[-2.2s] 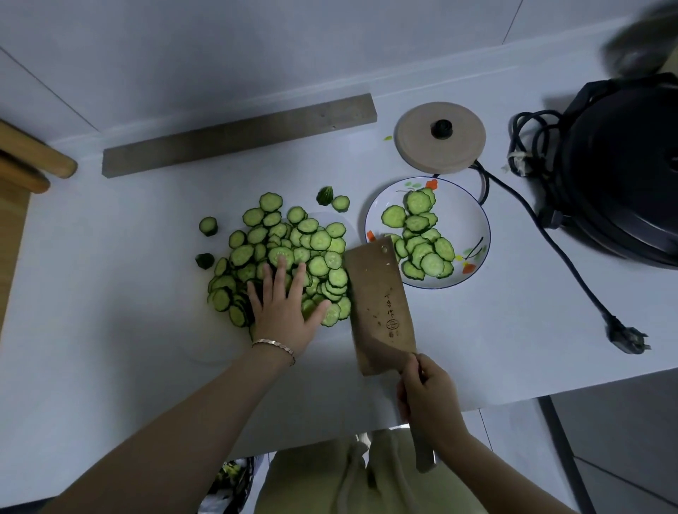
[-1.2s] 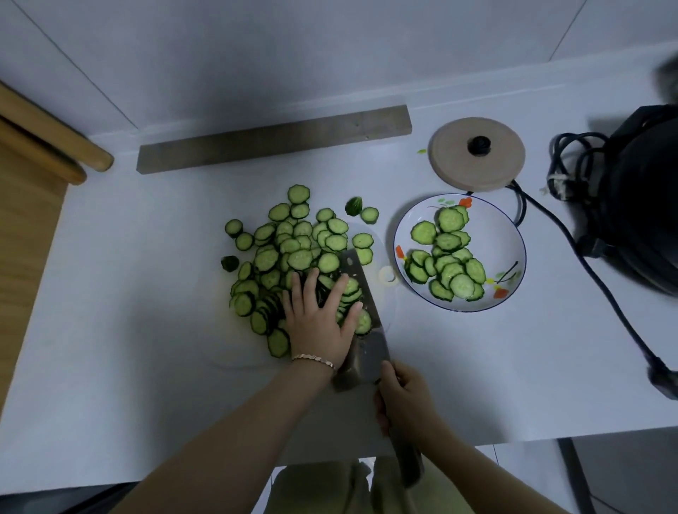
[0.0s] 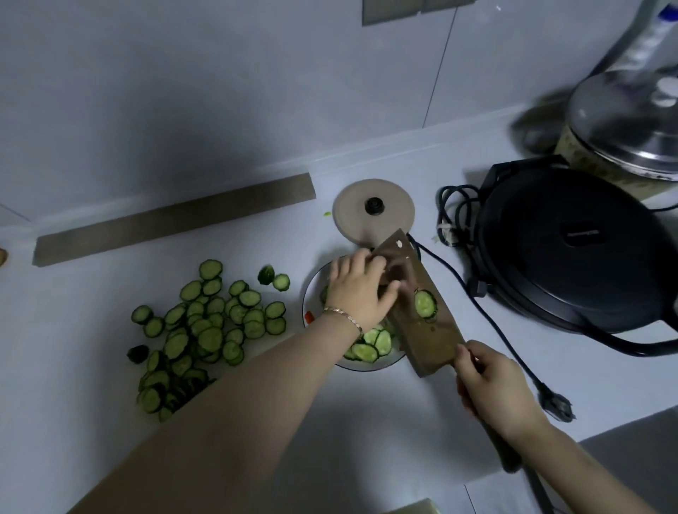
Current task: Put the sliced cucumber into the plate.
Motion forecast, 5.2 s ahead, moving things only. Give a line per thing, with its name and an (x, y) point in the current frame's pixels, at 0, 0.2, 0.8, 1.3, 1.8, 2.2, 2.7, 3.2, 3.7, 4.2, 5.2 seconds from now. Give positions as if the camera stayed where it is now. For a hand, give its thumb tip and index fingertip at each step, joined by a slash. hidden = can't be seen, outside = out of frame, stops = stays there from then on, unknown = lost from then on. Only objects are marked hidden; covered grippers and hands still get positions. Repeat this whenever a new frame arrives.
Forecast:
steel cleaver: (426, 318) (432, 305) (413, 294) (385, 304) (308, 392) (274, 418) (256, 420) (267, 439) (377, 364) (403, 331) (428, 315)
bunch of cucumber slices: (373, 302) (367, 316) (358, 313) (358, 313) (358, 313) (358, 313) (358, 313) (358, 313) hidden hidden hidden
bunch of cucumber slices: (169, 384) (169, 384) (169, 384) (169, 384) (203, 400) (205, 400) (209, 384) (253, 378) (350, 303) (367, 288) (358, 318)
left hand: (394, 284)/(377, 275) (375, 283)/(371, 283) (372, 303)/(368, 299) (325, 319)/(329, 312) (211, 423)/(179, 371) (218, 423)/(186, 360) (224, 397)/(186, 351) (268, 394)/(248, 354) (377, 323)/(349, 274) (398, 308)/(398, 286) (373, 273)/(368, 272)
right hand: (455, 347)/(462, 380) (467, 337)/(473, 368) (446, 324)/(449, 354) (420, 335)/(424, 368) (337, 430)/(331, 462) (298, 457)/(290, 489) (268, 461)/(260, 495) (275, 458)/(269, 488) (387, 375)/(386, 408) (420, 345)/(425, 374) (469, 339)/(485, 369)

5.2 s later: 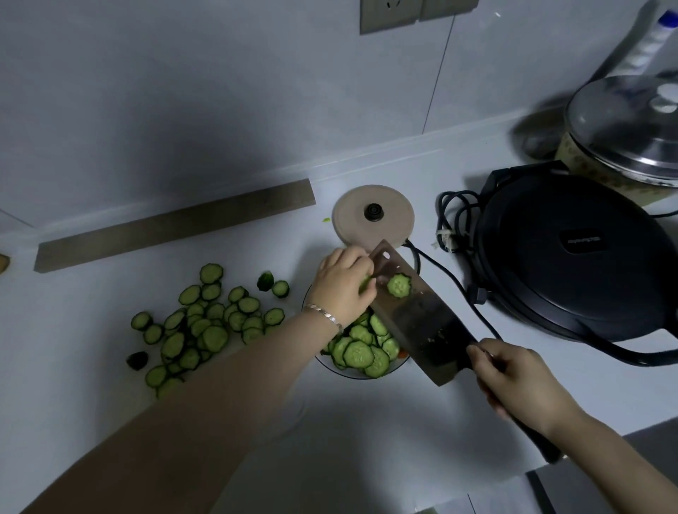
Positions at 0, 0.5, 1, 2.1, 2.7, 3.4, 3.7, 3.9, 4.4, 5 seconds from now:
steel cleaver: (426, 323) (424, 313) (401, 287) (310, 361) (312, 362) (307, 373) (281, 381) (259, 381) (270, 386) (288, 382)
bunch of cucumber slices: (245, 318) (245, 318) (245, 318) (251, 333) (228, 352) (228, 352) (224, 349) (216, 349) (221, 354) (219, 354)
left hand: (371, 281)/(366, 280) (394, 285)/(394, 273) (324, 291)/(331, 283) (248, 320)/(249, 308) (220, 354)/(197, 323) (222, 354)/(207, 324) (231, 346)/(219, 319) (232, 346)/(218, 322) (214, 347)/(217, 327) (207, 349)/(214, 329)
right hand: (468, 348)/(484, 379) (460, 335)/(472, 365) (438, 321)/(446, 353) (331, 395)/(332, 418) (338, 397)/(338, 429) (334, 409)/(333, 442) (310, 413)/(305, 442) (284, 417)/(276, 443) (292, 423)/(286, 452) (313, 421)/(308, 453)

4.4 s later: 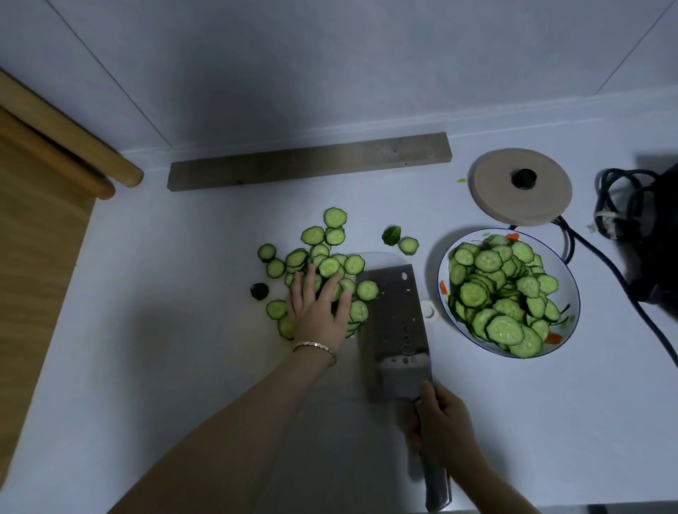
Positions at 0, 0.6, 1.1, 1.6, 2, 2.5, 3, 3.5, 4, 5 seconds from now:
steel cleaver: (398, 342) (419, 343) (404, 347) (388, 338) (395, 346) (401, 354) (401, 359) (401, 354) (440, 343) (638, 304)
bunch of cucumber slices: (347, 300) (345, 300) (345, 301) (342, 302) (353, 310) (358, 317) (360, 319) (365, 313) (397, 291) (523, 290)
left hand: (346, 292)/(340, 273) (339, 292)/(337, 274) (337, 288)/(337, 275) (338, 293)/(334, 274) (357, 293)/(341, 278) (351, 302)/(332, 280) (345, 300)/(331, 285) (380, 321)/(356, 287) (430, 308)/(404, 259) (558, 288)/(549, 256)
right hand: (420, 384)/(416, 412) (444, 387)/(443, 418) (429, 389)/(430, 420) (404, 379)/(398, 405) (414, 389)/(411, 418) (419, 399)/(416, 429) (421, 401)/(419, 429) (419, 396)/(420, 424) (460, 385)/(462, 415) outside

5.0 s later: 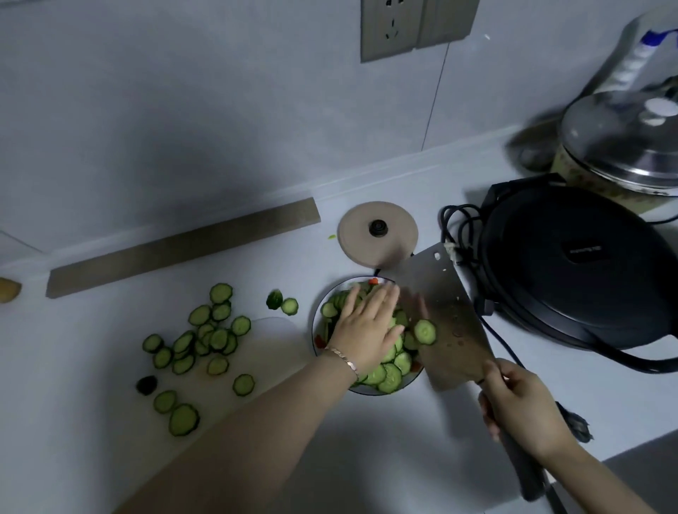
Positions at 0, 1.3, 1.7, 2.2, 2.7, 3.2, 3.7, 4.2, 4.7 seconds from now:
steel cleaver: (449, 329) (277, 295) (277, 307) (283, 312) (280, 313) (274, 319) (271, 325) (279, 347) (303, 383)
bunch of cucumber slices: (206, 334) (215, 337) (218, 342) (215, 365) (217, 376) (214, 382) (221, 384) (228, 387) (220, 396)
left hand: (398, 325)/(394, 295) (232, 317)/(226, 302) (238, 324)/(222, 328) (255, 337)/(257, 310) (214, 321)/(207, 305) (223, 347)/(225, 343) (182, 350)/(173, 338) (218, 355)/(211, 327) (197, 375)/(210, 348)
right hand: (485, 363)/(487, 396) (305, 314)/(295, 333) (308, 326)/(304, 349) (313, 332)/(309, 357) (310, 335)/(306, 360) (305, 340)/(300, 362) (301, 346)/(299, 369) (311, 372)/(306, 393) (332, 417)/(333, 447)

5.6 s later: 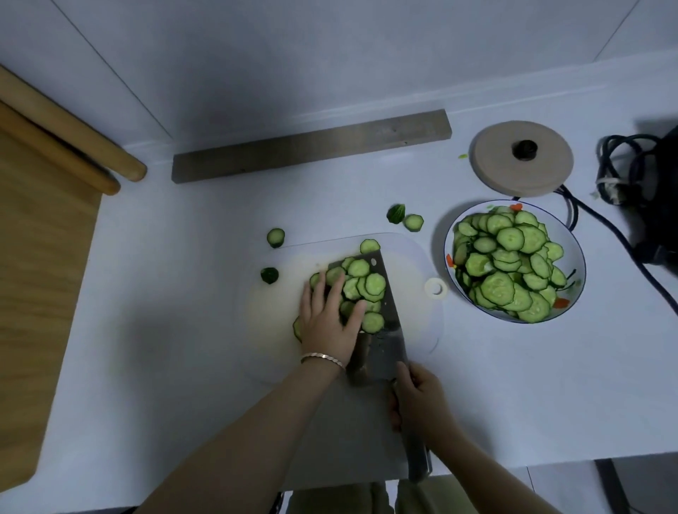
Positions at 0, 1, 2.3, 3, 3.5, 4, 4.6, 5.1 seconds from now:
steel cleaver: (378, 337) (581, 294) (672, 260) (470, 269) (429, 278) (428, 283) (409, 318) (371, 328)
bunch of cucumber slices: (356, 294) (534, 239) (502, 243) (517, 260) stops
small bunch of cucumber slices: hidden (338, 312) (338, 312) (328, 307) (336, 318) (343, 295) (346, 308) (340, 319)
left hand: (361, 302)/(339, 270) (588, 260)/(556, 203) (596, 281)/(588, 234) (334, 321)/(317, 276) (334, 338)/(327, 305) (339, 314)/(347, 274) (337, 328)/(347, 278) (340, 341)/(324, 299)
right hand: (395, 364)/(391, 389) (605, 316)/(607, 347) outside (508, 299)/(516, 332) (464, 307)/(471, 332) (464, 312)/(467, 335) (449, 352)/(449, 374) (395, 367)/(390, 390)

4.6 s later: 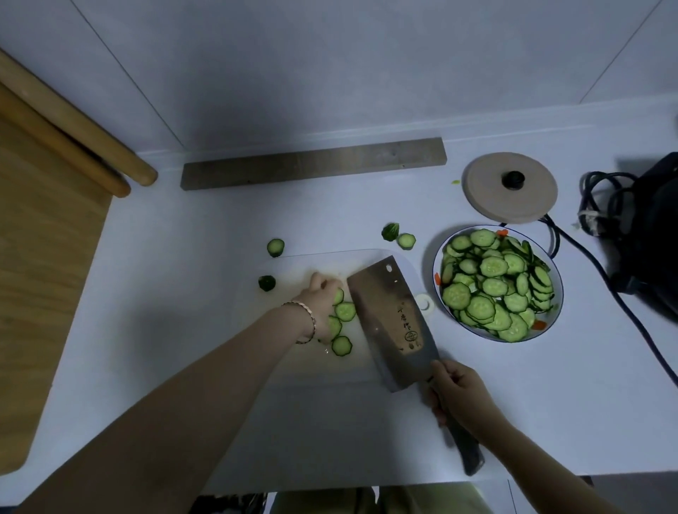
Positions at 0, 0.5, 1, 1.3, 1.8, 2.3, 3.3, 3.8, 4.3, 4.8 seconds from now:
steel cleaver: (396, 331) (360, 338) (357, 338) (359, 338) (484, 291) (569, 270) (484, 217) (472, 223) (371, 290) (339, 287)
small bunch of cucumber slices: (338, 318) (331, 329) (330, 332) (345, 328) (468, 274) (532, 273) hidden hidden hidden hidden
pair of cucumber end pieces: (398, 236) (398, 236) (398, 236) (398, 236) (398, 236) (398, 236) (401, 237) (391, 238) (334, 283) (324, 279)
left hand: (328, 337)/(340, 290) (330, 350)/(317, 308) (328, 364)/(321, 303) (338, 352)/(328, 313) (483, 309)/(487, 250) (540, 297)/(532, 254) (410, 244)/(404, 217) (392, 244)/(393, 230) (344, 288)/(337, 279) (266, 289)/(263, 278)
right hand: (432, 366)/(430, 386) (380, 377)/(374, 398) (376, 375)/(370, 397) (378, 374)/(371, 395) (509, 320)/(505, 348) (606, 306)/(596, 333) (512, 244)/(507, 268) (500, 253)/(492, 271) (397, 321)/(389, 340) (362, 317)/(355, 334)

